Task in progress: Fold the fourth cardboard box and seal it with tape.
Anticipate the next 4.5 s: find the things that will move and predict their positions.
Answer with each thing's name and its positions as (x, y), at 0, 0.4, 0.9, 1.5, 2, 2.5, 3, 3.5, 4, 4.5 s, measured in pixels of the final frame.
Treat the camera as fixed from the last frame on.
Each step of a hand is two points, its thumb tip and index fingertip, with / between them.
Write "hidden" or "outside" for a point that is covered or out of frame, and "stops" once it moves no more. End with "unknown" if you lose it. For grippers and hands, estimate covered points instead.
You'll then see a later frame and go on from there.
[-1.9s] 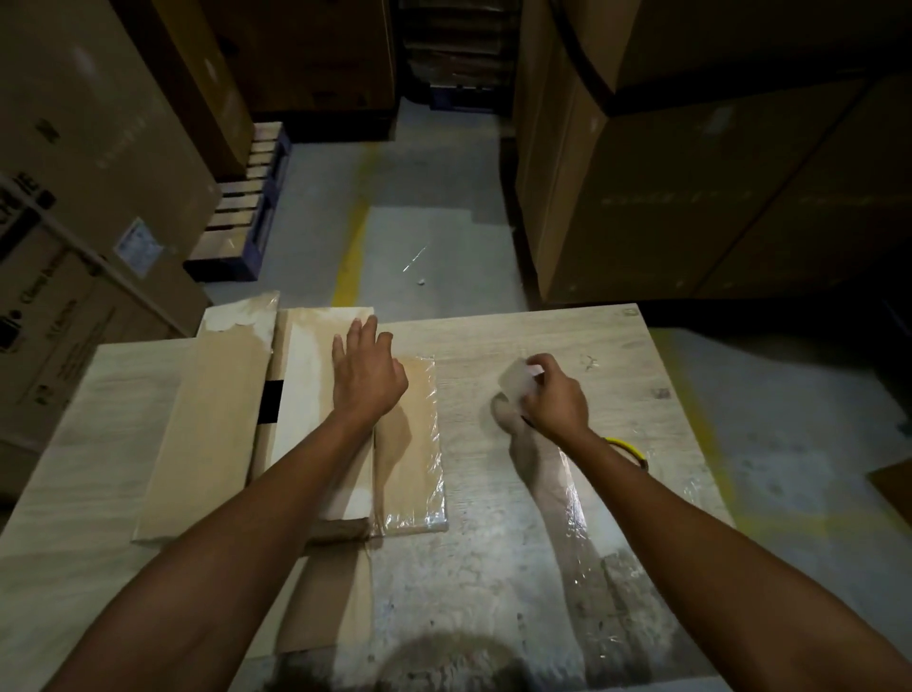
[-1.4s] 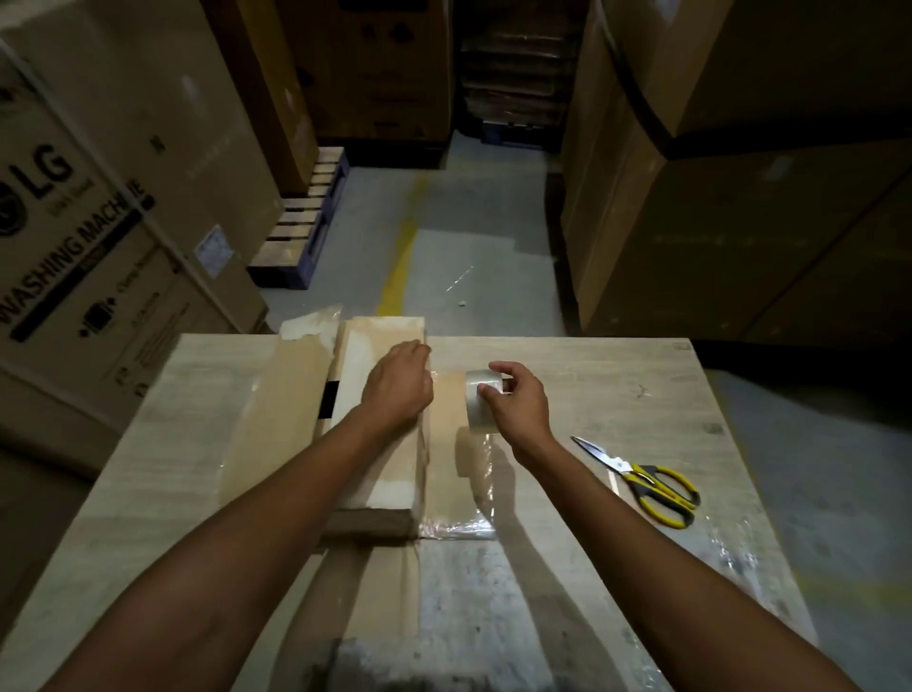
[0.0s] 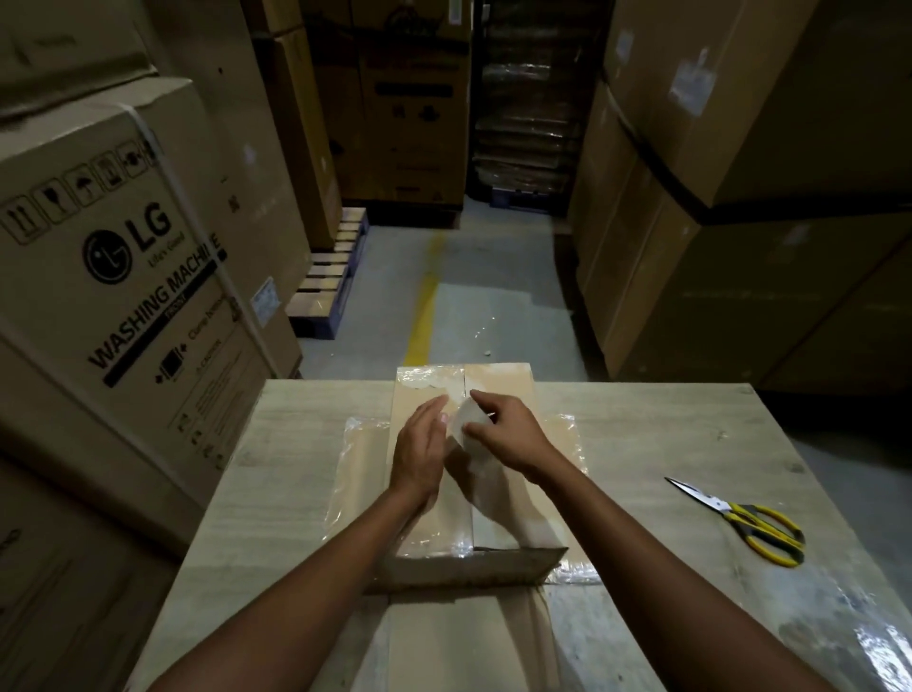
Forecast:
small cardboard box: (467, 492) (461, 484) (459, 480) (460, 468) (466, 463) (474, 460) (460, 477) stops
roll of clear tape: (470, 422) (473, 417) (474, 416) (464, 406) (471, 405) (472, 389) (471, 389) (469, 412) (472, 431) (477, 467)
left hand: (444, 414)/(449, 400) (448, 394)/(455, 404) (456, 384)/(453, 394) (453, 373)/(456, 374) (463, 360)/(463, 361) (460, 372)/(462, 371) (441, 363)/(463, 363) (445, 371)/(462, 365) (438, 396)/(470, 368) (444, 386)/(472, 374)
right hand: (468, 426)/(472, 398) (475, 407)/(481, 431) (467, 434)/(514, 382) (435, 408)/(480, 385) (440, 413)/(485, 384) (443, 401)/(472, 385) (444, 404)/(468, 393) (442, 420)/(471, 415) (438, 442)/(477, 419) (437, 470)/(491, 444)

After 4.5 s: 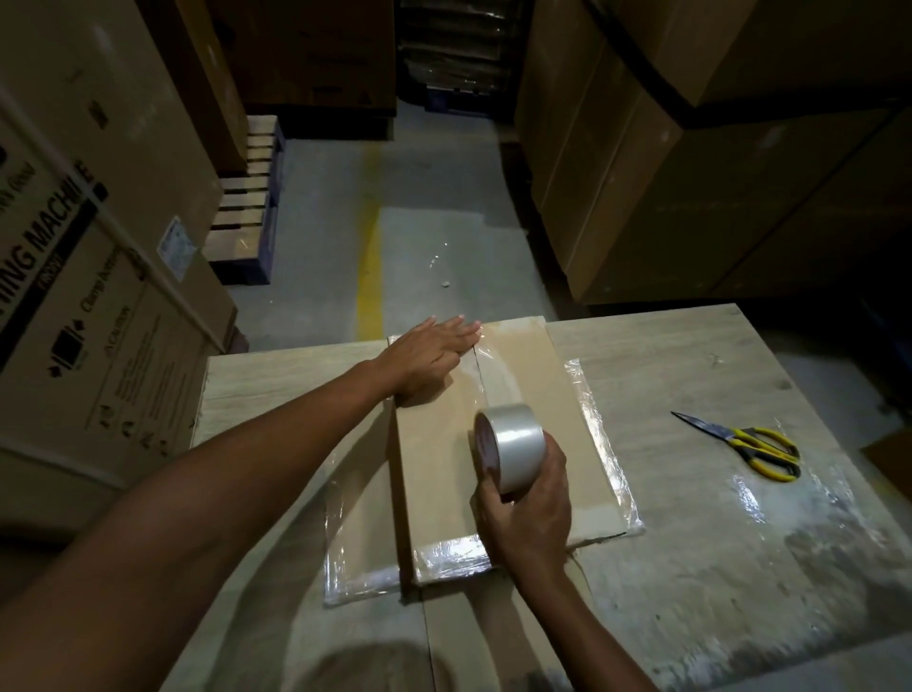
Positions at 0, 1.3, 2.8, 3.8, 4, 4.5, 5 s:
small cardboard box: (484, 457) (492, 444) (496, 442) (464, 435) (464, 443) (462, 451) (473, 444)
roll of clear tape: (509, 448) (545, 581) (542, 592) (571, 610) stops
yellow-handled scissors: (744, 444) (744, 444) (744, 444) (744, 444) (744, 444) (733, 443) (729, 513)
left hand: (452, 353)/(478, 332) (500, 390)/(514, 368) (541, 496)/(519, 445) (640, 456)/(613, 395) (636, 443)/(606, 391) (627, 431)/(602, 392) (627, 435)/(602, 419)
right hand: (479, 471)/(534, 427) (544, 570)/(582, 501) (564, 576)/(555, 522) (763, 501)/(741, 485) (775, 481)/(759, 462) (749, 466)/(767, 461) (730, 557)/(753, 562)

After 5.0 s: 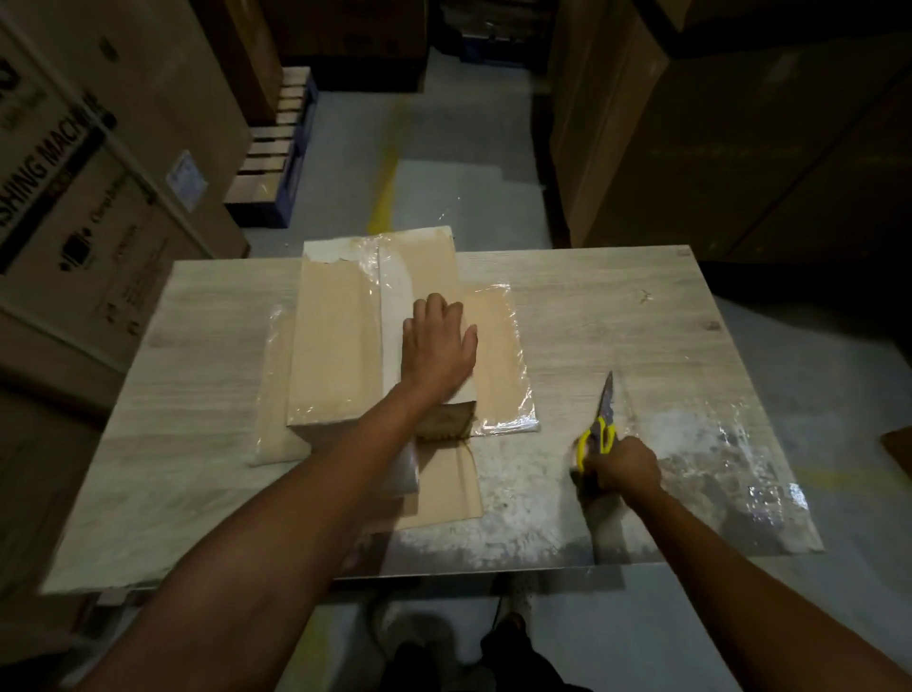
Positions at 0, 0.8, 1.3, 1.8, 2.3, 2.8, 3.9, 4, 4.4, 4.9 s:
roll of clear tape: (399, 471) (399, 471) (396, 459) (397, 497) (392, 509) (392, 506) (390, 526) (389, 528) (295, 538) (230, 347)
yellow-handled scissors: (598, 428) (386, 373) (380, 380) (392, 391) (528, 436) (484, 444) (460, 447) (453, 450) (402, 426) (375, 367)
left hand: (470, 328)/(457, 316) (374, 403)/(360, 390) (407, 434)/(362, 431) (399, 458)/(399, 459) (386, 457)/(395, 467) (384, 466)/(394, 465) (392, 490)/(402, 493) (389, 493)/(399, 498) (292, 499)/(299, 495) (289, 350)/(289, 327)
right hand: (585, 463)/(604, 469) (416, 399)/(433, 381) (395, 390)/(421, 368) (408, 396)/(442, 377) (519, 448)/(554, 440) (470, 469)/(510, 449) (443, 469)/(482, 449) (443, 473)/(478, 450) (400, 434)/(435, 445) (383, 385)/(380, 403)

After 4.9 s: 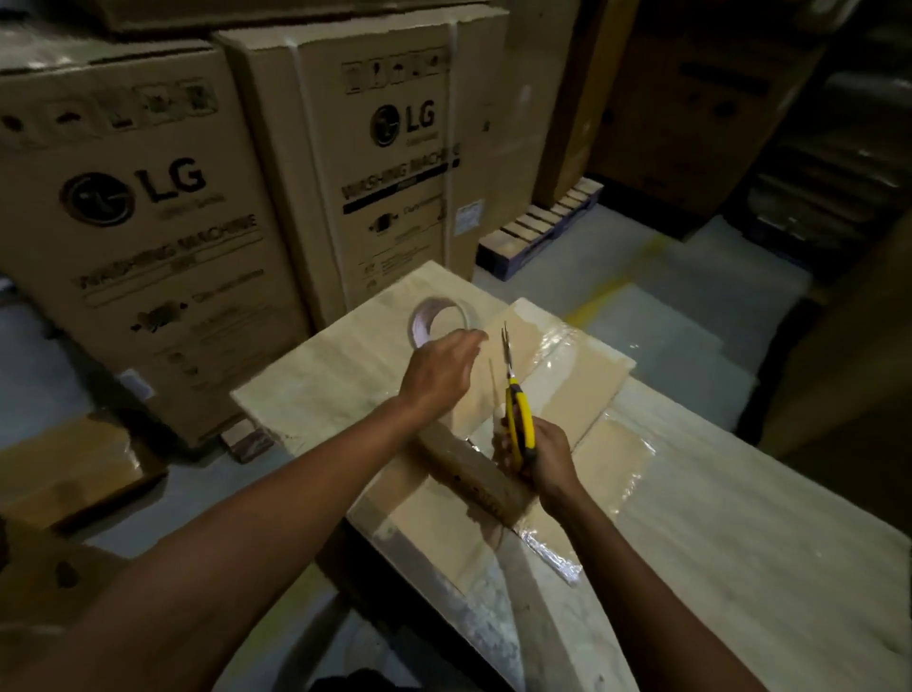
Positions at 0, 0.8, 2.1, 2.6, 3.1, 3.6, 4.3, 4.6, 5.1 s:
small cardboard box: (513, 414) (509, 410) (512, 407) (511, 405) (503, 402) (492, 398) (489, 398) (497, 403) (501, 403)
roll of clear tape: (439, 325) (602, 383) (499, 328) (500, 333) (501, 333) (494, 331) (545, 373) (522, 359) (494, 358)
yellow-handled scissors: (516, 402) (673, 552) (699, 550) stops
left hand: (470, 351)/(480, 338) (593, 430)/(615, 422) (507, 367)/(522, 353) (501, 371)/(519, 358) (500, 373)/(517, 360) (512, 354)/(518, 353) (557, 341)/(565, 344) (535, 335)/(543, 340) (487, 322)/(496, 324)
right hand: (511, 420)/(499, 432) (656, 556)/(638, 569) (475, 425)/(505, 422) (464, 433)/(507, 427) (459, 435)/(505, 427) (453, 428)/(502, 421) (511, 366)/(559, 374) (459, 424)/(509, 421) (494, 418)/(543, 432)

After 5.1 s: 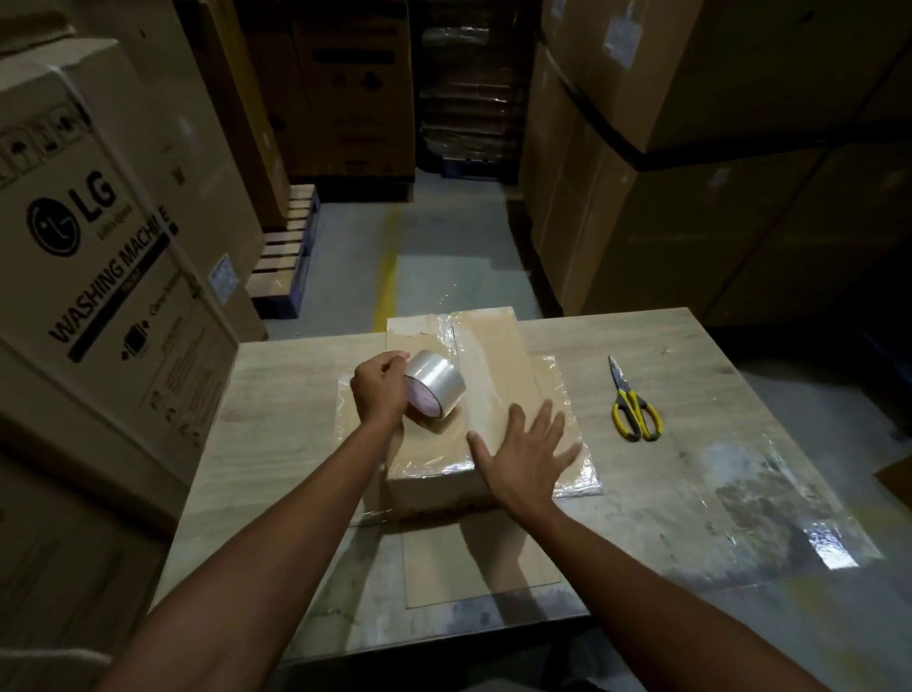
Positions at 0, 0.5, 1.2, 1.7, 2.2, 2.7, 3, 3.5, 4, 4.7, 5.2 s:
small cardboard box: (463, 417) (436, 419) (421, 425) (448, 426) (459, 427) (460, 404) (460, 404) (460, 404) (459, 405) (440, 392) (417, 377)
roll of clear tape: (432, 385) (415, 400) (380, 377) (411, 403) (429, 425) (390, 429) (375, 407) (370, 353) (373, 384) (364, 388) (367, 391)
left hand: (402, 359)/(408, 355) (380, 395)/(392, 392) (344, 372)/(356, 382) (369, 420)/(379, 420) (380, 443)/(396, 439) (363, 401)/(371, 399) (356, 359)/(363, 358) (368, 309)/(375, 311) (360, 338)/(368, 339) (354, 355)/(362, 350) (332, 341)/(342, 333)
right hand: (474, 433)/(511, 411) (474, 431)/(494, 397) (406, 458)/(431, 408) (450, 418)/(462, 396) (466, 422)/(466, 395) (391, 464)/(411, 413) (345, 441)/(380, 414) (337, 372)/(369, 355) (340, 400)/(373, 378) (331, 400)/(358, 367) (331, 402)/(360, 377)

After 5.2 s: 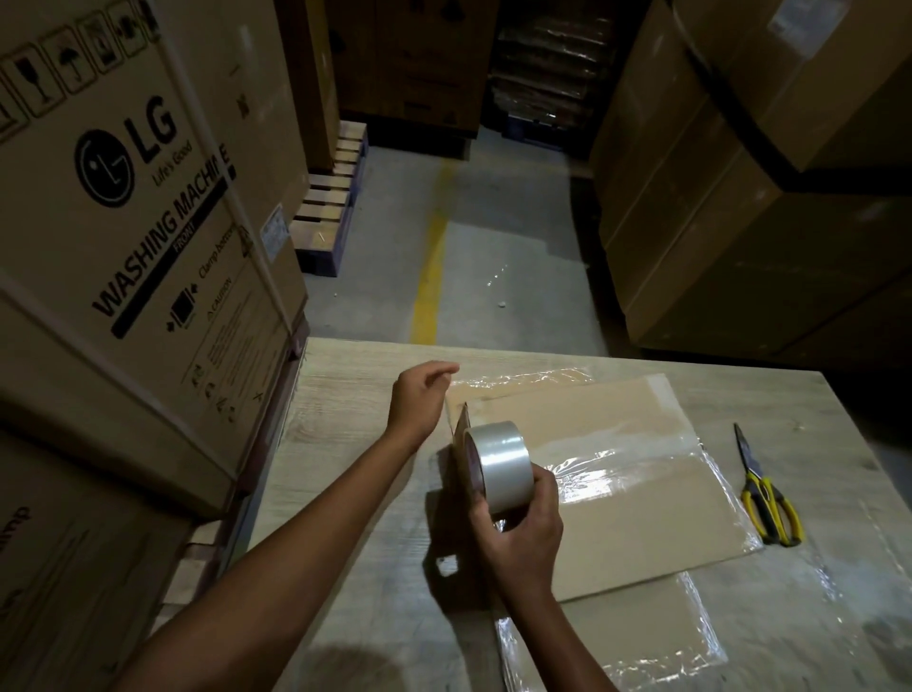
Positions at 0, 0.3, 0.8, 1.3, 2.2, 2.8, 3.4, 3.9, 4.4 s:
small cardboard box: (598, 492) (596, 495) (601, 498) (595, 502) (598, 520) (618, 559) (666, 608) (655, 571) (668, 527)
roll of clear tape: (497, 467) (500, 463) (508, 502) (517, 595) (515, 633) (510, 639) (506, 622) (501, 613) (501, 613)
left hand: (445, 380)/(457, 369) (511, 386)/(500, 410) (525, 384)/(505, 392) (526, 385)/(497, 411) (514, 377)/(490, 409) (516, 463)/(470, 425) (518, 511)/(476, 470) (561, 508)/(520, 453) (639, 495)/(630, 441)
right hand: (472, 497)/(512, 468) (470, 491)/(509, 470) (477, 534)/(519, 504) (489, 625)/(530, 542) (491, 654)/(518, 589) (536, 661)/(527, 591) (545, 644)/(527, 608) (623, 554)/(638, 511) (697, 521)/(732, 496)

